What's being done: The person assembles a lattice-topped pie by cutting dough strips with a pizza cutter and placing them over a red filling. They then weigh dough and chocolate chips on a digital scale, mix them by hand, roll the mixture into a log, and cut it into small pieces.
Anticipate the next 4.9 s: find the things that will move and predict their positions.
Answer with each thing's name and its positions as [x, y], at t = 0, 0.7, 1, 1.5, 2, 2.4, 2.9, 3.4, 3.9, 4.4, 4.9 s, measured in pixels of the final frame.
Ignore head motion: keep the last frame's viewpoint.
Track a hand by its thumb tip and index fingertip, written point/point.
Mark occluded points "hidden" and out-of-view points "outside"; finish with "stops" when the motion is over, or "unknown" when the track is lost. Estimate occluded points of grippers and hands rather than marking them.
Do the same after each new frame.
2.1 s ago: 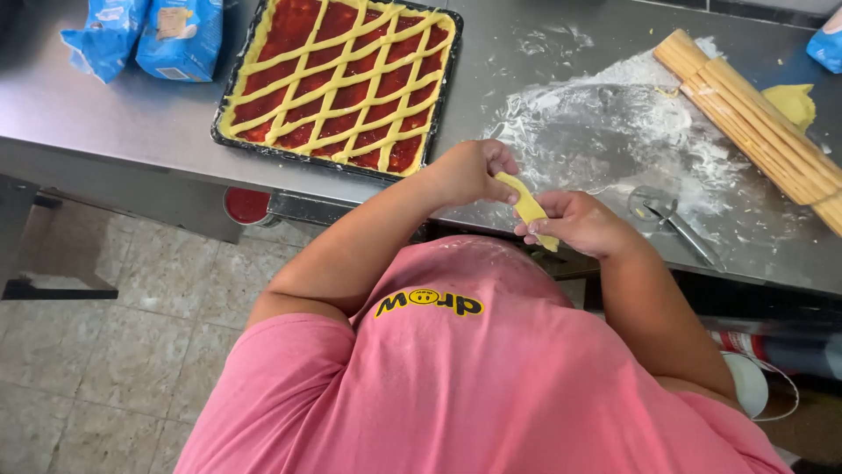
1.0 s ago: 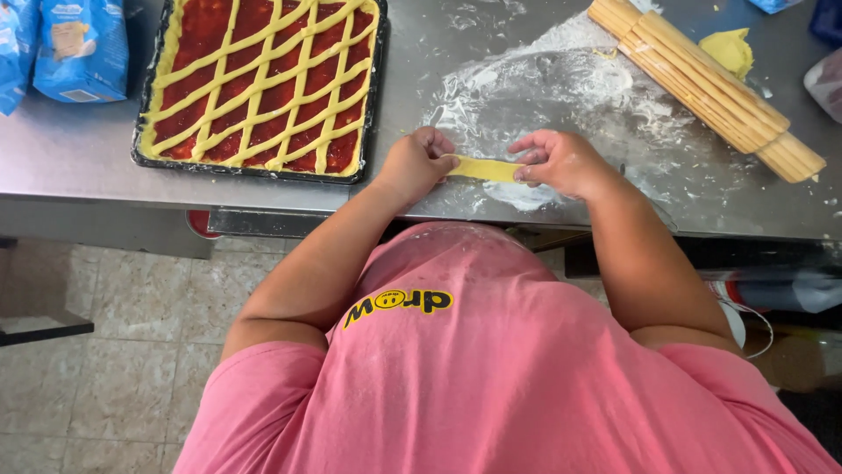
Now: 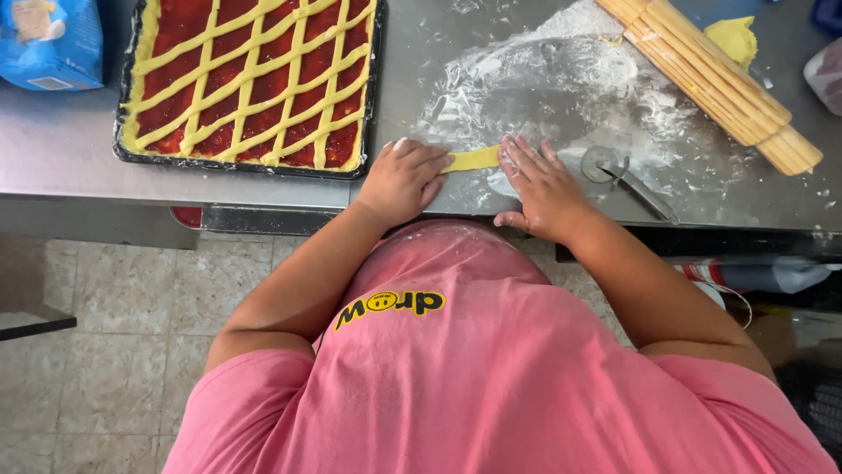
pizza cutter: [622, 178] [622, 178] [622, 178] [622, 178] [606, 169] [618, 167] [459, 163] [464, 163] [506, 155] [573, 146] [525, 138]
yellow dough strip: [472, 159] [443, 164] [427, 167] [446, 162] stops
left hand: [447, 177]/[446, 163] [431, 179]/[441, 169] [428, 180]/[439, 168] [414, 170]/[418, 152] [423, 175]/[435, 168] [422, 180]/[431, 173] [399, 180]/[404, 160] [409, 186]/[424, 158] [415, 185]/[429, 170] [417, 185]/[429, 171] [415, 186]/[419, 175]
right hand: [490, 226]/[500, 156] [459, 234]/[466, 160] [452, 232]/[453, 159] [432, 222]/[431, 155] [616, 180]/[632, 156] [627, 191]/[647, 178] [484, 161]/[486, 154] [487, 161]/[490, 155] [533, 158]/[539, 148] [600, 149]/[595, 137] [550, 141]/[553, 135]

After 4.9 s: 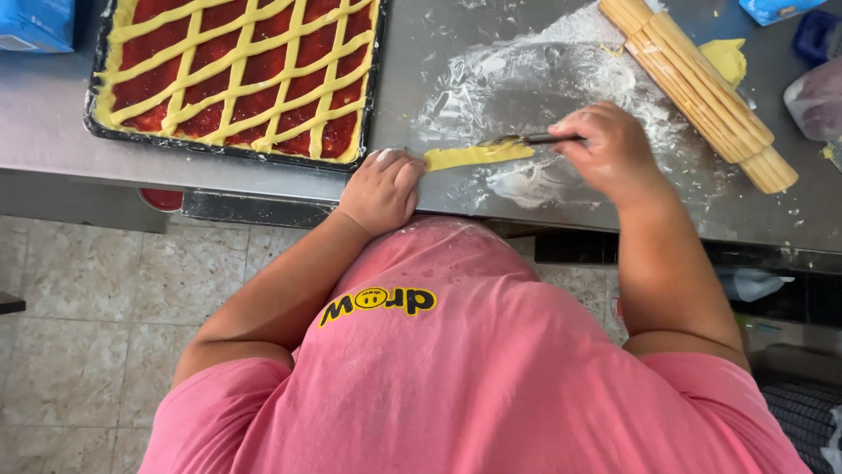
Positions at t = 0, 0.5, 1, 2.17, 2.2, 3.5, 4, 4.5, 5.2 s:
pizza cutter: [529, 140] [452, 154] [454, 154] [517, 146] [518, 146] [451, 144] [462, 143] [504, 138] [580, 133]
right hand: [552, 145]/[556, 139] [478, 154]/[481, 146] [481, 154]/[485, 148] [547, 150]/[552, 141] [549, 149]/[555, 141] [478, 149]/[481, 137] [492, 147]/[492, 138] [533, 138]/[534, 133] [608, 136]/[606, 127]

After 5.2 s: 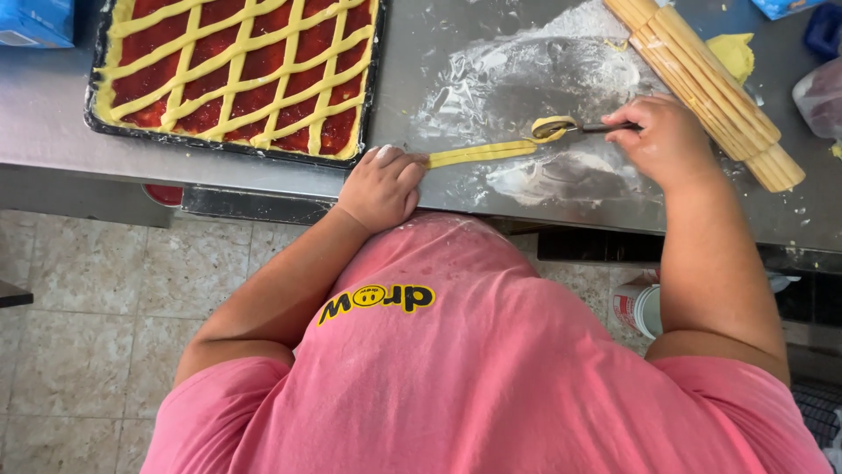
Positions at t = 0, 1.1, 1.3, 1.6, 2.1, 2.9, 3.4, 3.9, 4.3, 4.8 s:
pizza cutter: [581, 129] [611, 145] stops
yellow dough strip: [482, 149] [473, 155] [472, 155] [480, 162] [480, 149] outside outside outside outside outside
left hand: [412, 181]/[422, 171] [399, 200]/[400, 185] [401, 207]/[399, 189] [426, 193]/[426, 174] [450, 162]/[454, 153] [143, 23]/outside outside outside outside outside
right hand: [609, 132]/[607, 123] [519, 157]/[520, 140] [517, 161]/[522, 152] [507, 149]/[512, 140] [493, 135]/[495, 127] outside outside outside outside outside

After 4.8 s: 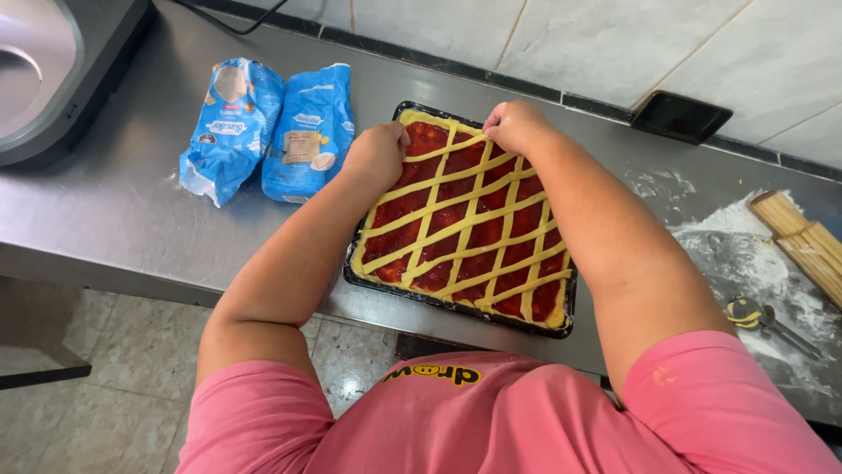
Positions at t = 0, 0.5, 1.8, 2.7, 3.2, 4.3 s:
yellow dough strip: hidden hidden [628, 326] [632, 317] [564, 208] [431, 137]
left hand: [400, 154]/[406, 148] [397, 163]/[394, 149] [452, 203]/[436, 179] [499, 296]/[492, 264] [548, 214]/[571, 222] [404, 140]/[395, 132]
right hand: [489, 134]/[488, 135] [493, 135]/[491, 139] [686, 332]/[675, 323] [668, 320]/[659, 306] [612, 192]/[608, 181] [458, 120]/[456, 120]

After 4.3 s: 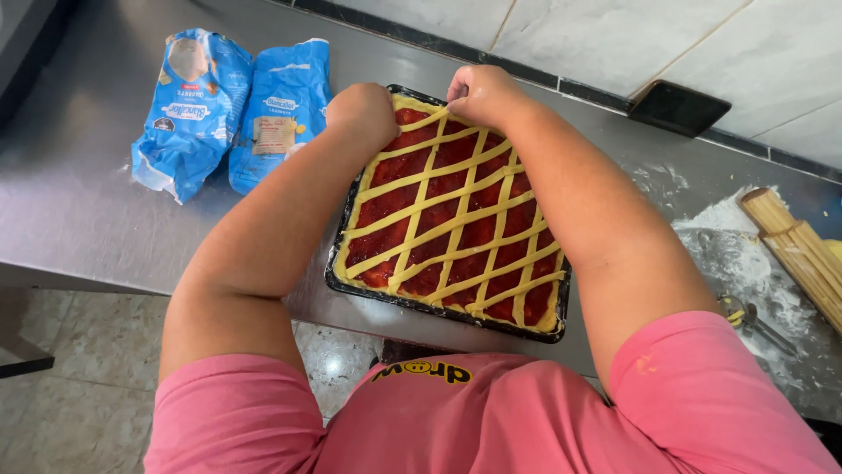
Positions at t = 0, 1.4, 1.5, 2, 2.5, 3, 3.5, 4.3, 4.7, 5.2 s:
pizza cutter: [755, 323] [755, 323] [755, 323] [755, 323] [755, 323] [739, 315] [738, 311] [745, 318] [743, 330] [764, 330]
yellow dough scraps: [735, 317] [735, 317] [735, 317] [735, 317] [735, 317] [728, 313] [702, 307] [737, 326] [764, 336] [745, 324]
left hand: [392, 127]/[383, 118] [378, 122]/[374, 116] [384, 119]/[381, 112] [475, 344]/[474, 332] [504, 414]/[512, 421] [632, 376]/[640, 381] [623, 342]/[630, 339] [752, 321]/[740, 321] [755, 305]/[759, 309] [738, 321]/[727, 313]
right hand: [452, 107]/[450, 106] [485, 91]/[487, 95] [531, 133]/[527, 140] [729, 365]/[714, 348] [760, 396]/[765, 401] [756, 327]/[749, 311] [758, 337]/[765, 321] [770, 334]/[779, 320] [762, 337]/[775, 330] [784, 334]/[798, 331]

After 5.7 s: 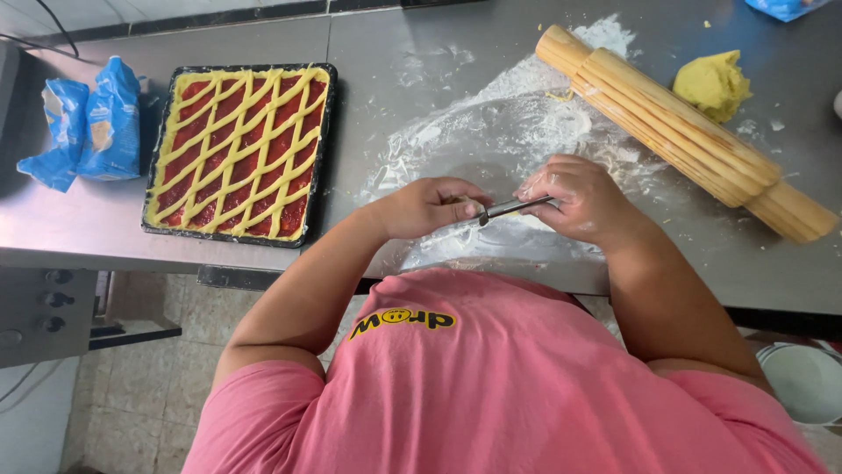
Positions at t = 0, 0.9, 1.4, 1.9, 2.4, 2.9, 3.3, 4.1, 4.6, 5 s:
pizza cutter: [508, 208] [506, 164] [497, 162] [536, 149] [620, 76] [598, 79] [590, 89] [578, 84] [565, 80] [635, 183]
yellow dough scraps: [476, 207] [484, 197] [494, 204] [491, 200] [496, 187] [494, 205] [500, 208] [475, 201] [468, 188] [373, 194]
left hand: [482, 204]/[489, 199] [481, 212]/[479, 181] [477, 163]/[484, 171] [506, 152]/[499, 145] [485, 181]/[485, 172] [503, 176]/[504, 170] [478, 200]/[487, 207] [462, 195]/[473, 200] [451, 189]/[455, 187] [373, 201]/[373, 183]
right hand: [514, 207]/[530, 198] [531, 183]/[543, 164] [520, 188]/[535, 167] [527, 188]/[551, 169] [607, 137]/[614, 129] [595, 134]/[607, 124] [591, 139]/[605, 129] [581, 140]/[600, 128] [579, 130]/[600, 119] [658, 211]/[676, 201]

